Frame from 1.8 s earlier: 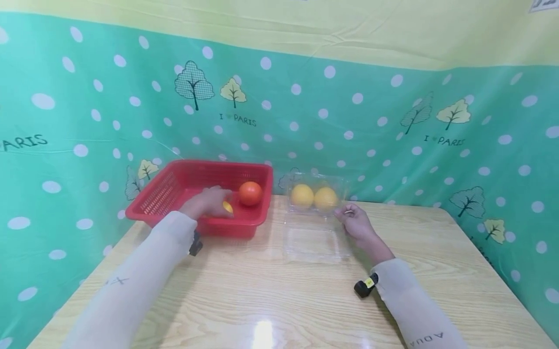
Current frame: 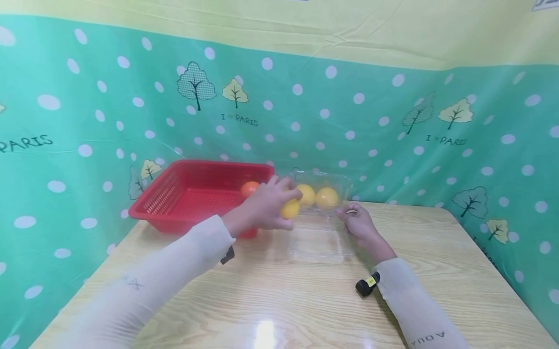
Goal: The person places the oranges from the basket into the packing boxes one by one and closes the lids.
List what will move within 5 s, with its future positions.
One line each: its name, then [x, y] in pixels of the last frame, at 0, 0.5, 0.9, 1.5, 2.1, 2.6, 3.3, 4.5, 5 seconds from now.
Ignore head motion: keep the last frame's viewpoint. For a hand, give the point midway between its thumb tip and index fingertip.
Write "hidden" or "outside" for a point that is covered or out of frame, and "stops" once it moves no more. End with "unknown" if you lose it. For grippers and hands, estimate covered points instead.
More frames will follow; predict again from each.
yellow orange: [289, 207] [309, 232] [309, 235] [308, 234] [311, 230] stops
left hand: [294, 212] [311, 238] [310, 241] [311, 241] [289, 210] [257, 191] [252, 194] [251, 194] [262, 188]

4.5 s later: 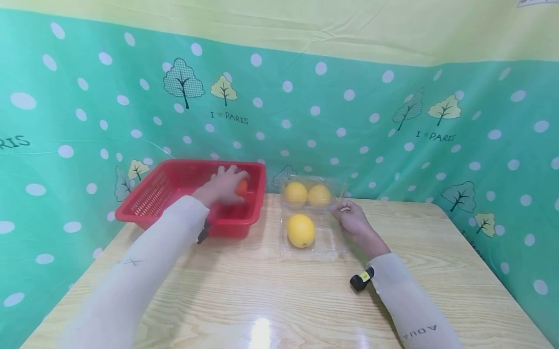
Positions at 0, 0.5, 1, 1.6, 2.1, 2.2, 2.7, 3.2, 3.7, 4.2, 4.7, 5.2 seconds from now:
red-orange orange: [239, 187] [250, 184] [275, 200] [318, 217] [331, 229] [331, 232] [329, 237] stops
left hand: [242, 193] [253, 187] [280, 206] [324, 221] [337, 234] [337, 237] [335, 240] [334, 240] [329, 229] [324, 215] [303, 187] [285, 172]

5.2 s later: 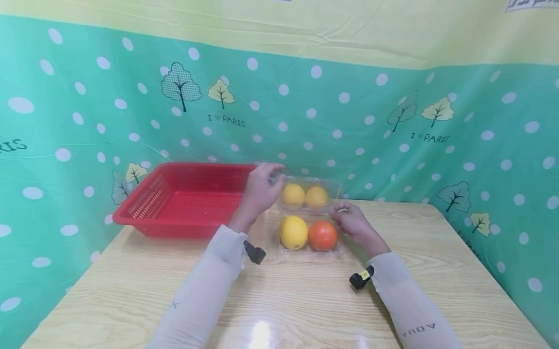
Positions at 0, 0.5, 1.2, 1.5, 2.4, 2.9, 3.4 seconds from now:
left hand: [281, 173] [283, 179] [283, 183] [284, 189] [280, 236] [278, 253] unknown
right hand: [329, 212] [329, 212] [340, 192] [340, 196] [343, 246] [341, 257] unknown

